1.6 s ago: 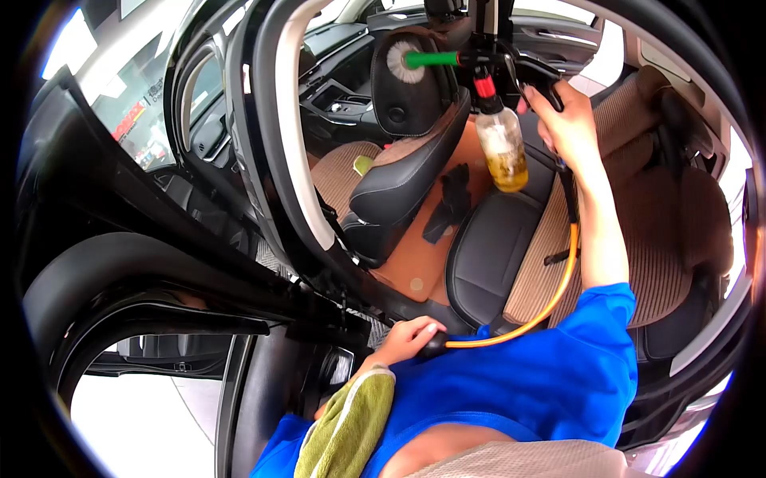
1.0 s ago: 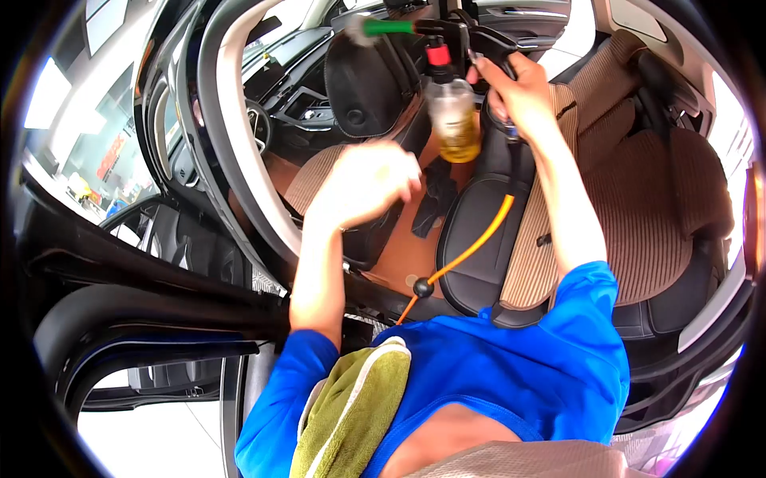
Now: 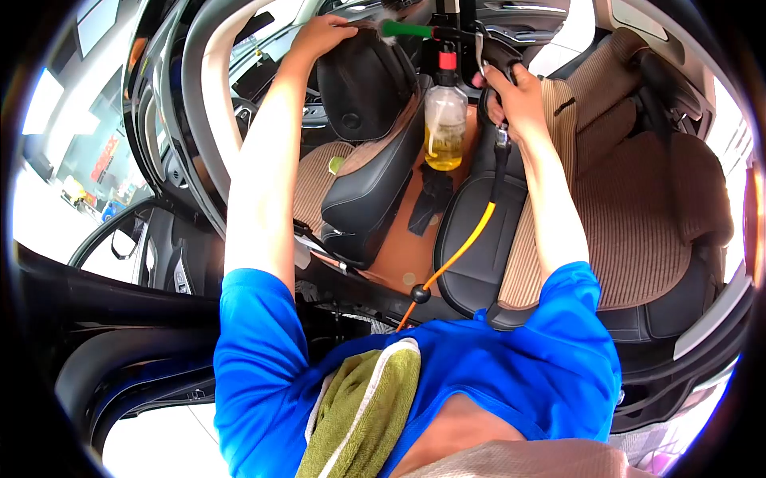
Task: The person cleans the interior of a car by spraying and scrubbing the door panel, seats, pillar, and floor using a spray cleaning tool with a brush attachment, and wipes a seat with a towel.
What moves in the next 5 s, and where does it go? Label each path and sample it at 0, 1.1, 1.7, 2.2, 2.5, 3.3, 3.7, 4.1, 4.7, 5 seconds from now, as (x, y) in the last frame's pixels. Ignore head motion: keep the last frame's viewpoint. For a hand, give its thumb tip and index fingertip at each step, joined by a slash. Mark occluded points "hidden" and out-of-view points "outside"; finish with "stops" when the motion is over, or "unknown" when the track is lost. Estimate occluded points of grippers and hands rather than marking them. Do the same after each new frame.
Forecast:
spray cleaning gun with green brush nozzle, bottle and orange hose: (449, 66) (452, 171) (465, 90) (490, 164) (464, 164) (391, 247) (445, 219) (475, 139) (474, 212) (497, 140)
left hand: (353, 27)/(342, 22) (332, 35)/(314, 44) (341, 47)/(317, 42) (350, 161)/(346, 155) (332, 130)/(328, 123) (347, 150)/(342, 145) (349, 151)/(343, 150) (386, 167)/(368, 151) (351, 148)/(367, 147) (358, 139)/(365, 144)
right hand: (489, 72)/(484, 75) (499, 190)/(492, 169) (478, 77)/(479, 83) (534, 167)/(524, 164) (513, 171)/(507, 166) (418, 255)/(400, 233) (478, 244)/(461, 209) (498, 148)/(496, 150) (520, 225)/(509, 212) (523, 161)/(516, 160)

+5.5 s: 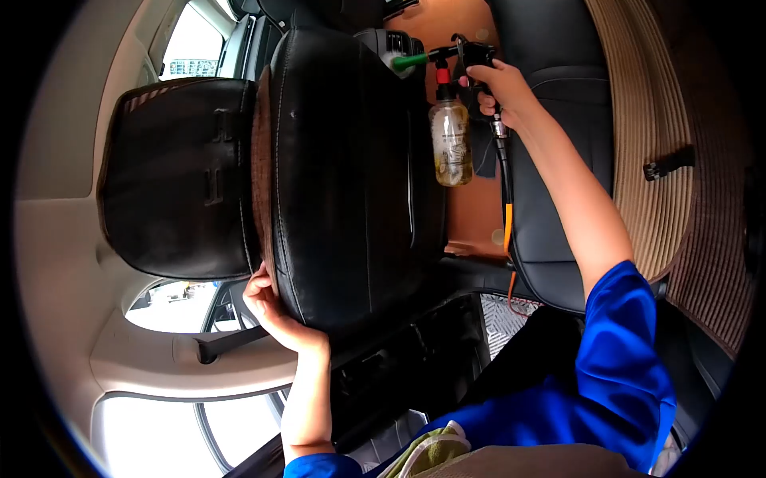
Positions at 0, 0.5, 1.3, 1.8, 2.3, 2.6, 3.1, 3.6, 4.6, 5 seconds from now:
spray cleaning gun with green brush nozzle, bottle and orange hose: (446, 81) (410, 49) (456, 87) (462, 114) (464, 106) (480, 119) (463, 135) (475, 163) (463, 168) (475, 253)
left hand: (253, 303)/(269, 280) (264, 297)/(271, 285) (320, 299)/(269, 278) (329, 311)/(274, 286) (282, 297)/(271, 289) (273, 301)/(270, 283) stops
right hand: (469, 70)/(471, 70) (438, 24)/(440, 30) (473, 85)/(472, 84) (469, 107)/(471, 105) (513, 114)/(499, 105) (529, 134)/(515, 115) (492, 153)/(491, 152) (515, 190)/(511, 194) (493, 184)/(490, 182) (497, 249)/(496, 246)

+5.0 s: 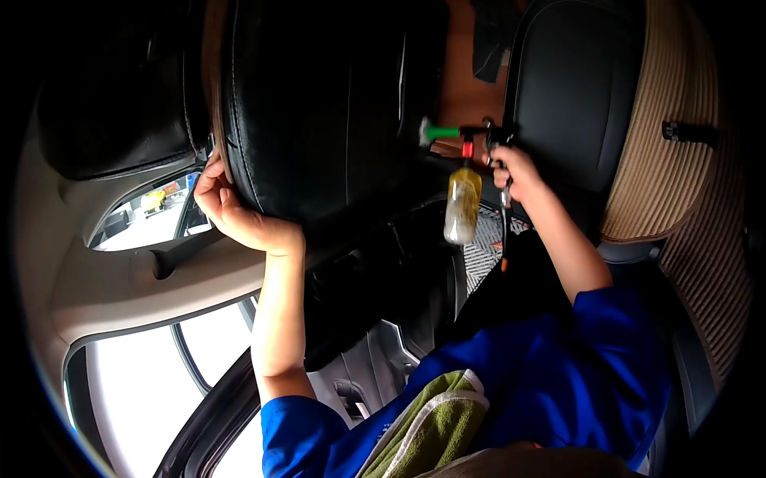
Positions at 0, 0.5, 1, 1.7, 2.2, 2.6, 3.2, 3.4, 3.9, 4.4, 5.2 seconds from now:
spray cleaning gun with green brush nozzle, bottle and orange hose: (468, 153) (477, 93) (472, 64) (454, 154) (425, 258) (410, 295) (409, 348) (408, 329) (367, 337) (344, 320) (326, 346)
left hand: (223, 193)/(220, 162) (220, 195)/(217, 161) (222, 195)/(218, 161) (223, 192)/(218, 161) (226, 194)/(225, 174) (228, 196)/(227, 176) (427, 350)/(430, 346) (436, 365)/(424, 342) (420, 371)/(383, 335) (373, 352)/(362, 335) (359, 379)/(348, 359)
right hand: (494, 153)/(493, 151) (512, 111)/(510, 111) (502, 82)/(503, 79) (488, 178)/(488, 176) (466, 278)/(464, 274) (468, 346)/(461, 337) (442, 376)/(442, 359) (431, 371)/(433, 342) (389, 387)/(369, 363) (402, 364)/(384, 343) (455, 327)/(446, 303)

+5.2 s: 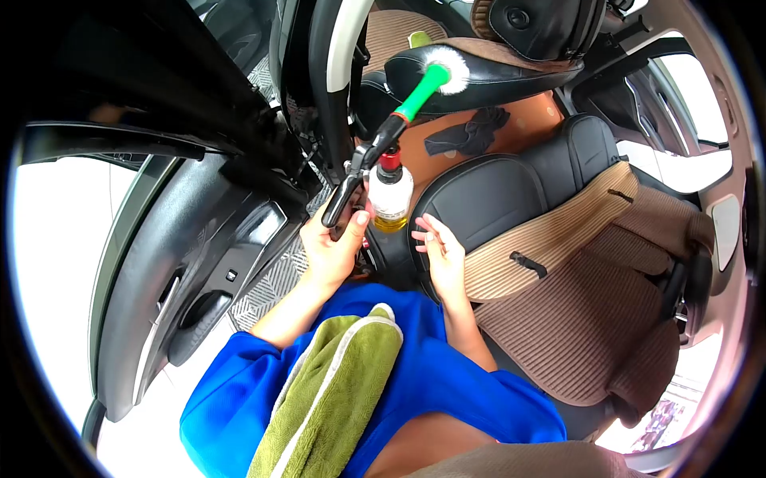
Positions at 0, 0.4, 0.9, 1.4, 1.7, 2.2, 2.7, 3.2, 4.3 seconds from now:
spray cleaning gun with green brush nozzle, bottle and orange hose: (388, 153) (352, 133) (361, 161) (359, 165) (362, 167) (370, 175) (370, 162) (380, 192) (343, 255)
left hand: (371, 213)/(364, 186) (348, 158)/(350, 165) (366, 167)/(358, 156) (368, 199)/(352, 179) (372, 185)/(359, 170) (378, 199)/(367, 183) (377, 163)/(367, 157) (387, 206)/(375, 194) (341, 270)/(336, 255)
right hand: (428, 235)/(427, 215) (406, 248)/(403, 229) (403, 256)/(402, 240) (401, 252)/(399, 237) (400, 262)/(395, 248) (398, 263)/(395, 250) (411, 274)/(410, 262) (409, 253)/(413, 245) (357, 270)/(352, 270)

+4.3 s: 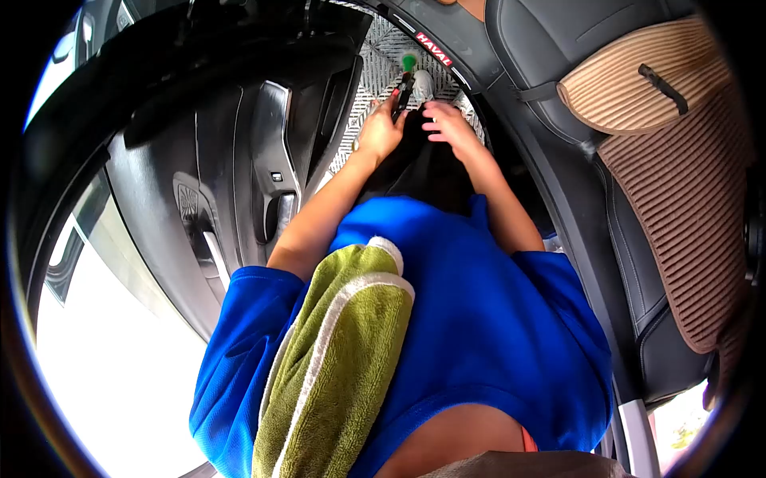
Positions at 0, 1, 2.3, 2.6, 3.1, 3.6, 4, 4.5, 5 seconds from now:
spray cleaning gun with green brush nozzle, bottle and orange hose: (403, 91) (406, 8) outside outside outside outside outside hidden outside
left hand: (406, 112)/(395, 93) (411, 17)/(398, 12) outside outside outside outside outside unknown
right hand: (428, 107)/(424, 106) (549, 44)/(559, 34) (541, 47)/(558, 34) stops

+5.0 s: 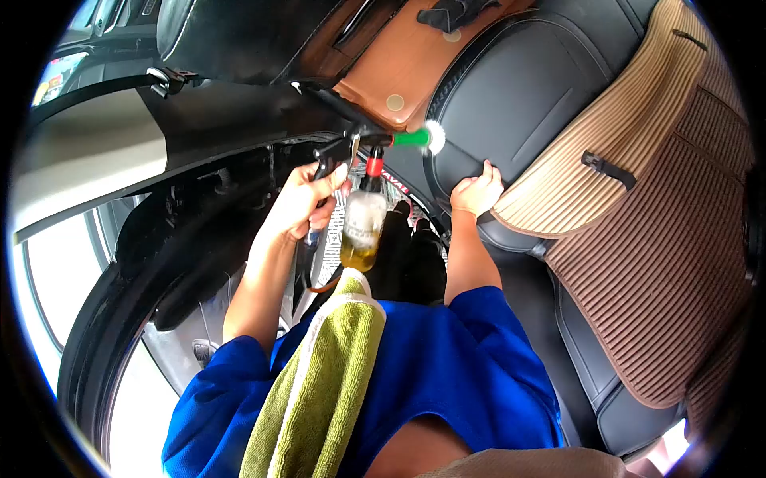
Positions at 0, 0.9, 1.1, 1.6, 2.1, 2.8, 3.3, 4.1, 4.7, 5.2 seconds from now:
spray cleaning gun with green brush nozzle, bottle and orange hose: (372, 167) (341, 174) (361, 163) (376, 188) (407, 219) (391, 218) (370, 192) (343, 128) (263, 143) (313, 169)
left hand: (343, 168)/(354, 164) (328, 179)/(337, 180) (366, 164)/(365, 169) (377, 192)/(375, 193) (406, 238)/(404, 233) (391, 233)/(386, 217) (380, 239)/(358, 210) (387, 257)/(387, 246) (367, 263)/(367, 258) (351, 278)/(351, 272)
right hand: (474, 176)/(489, 161) (477, 183)/(485, 168) (477, 182)/(483, 166) (476, 183)/(480, 166) (476, 182)/(481, 165) (478, 184)/(487, 168) (375, 230)/(376, 211) (352, 139)/(352, 137) (330, 179)/(323, 171) (380, 192)/(367, 184)

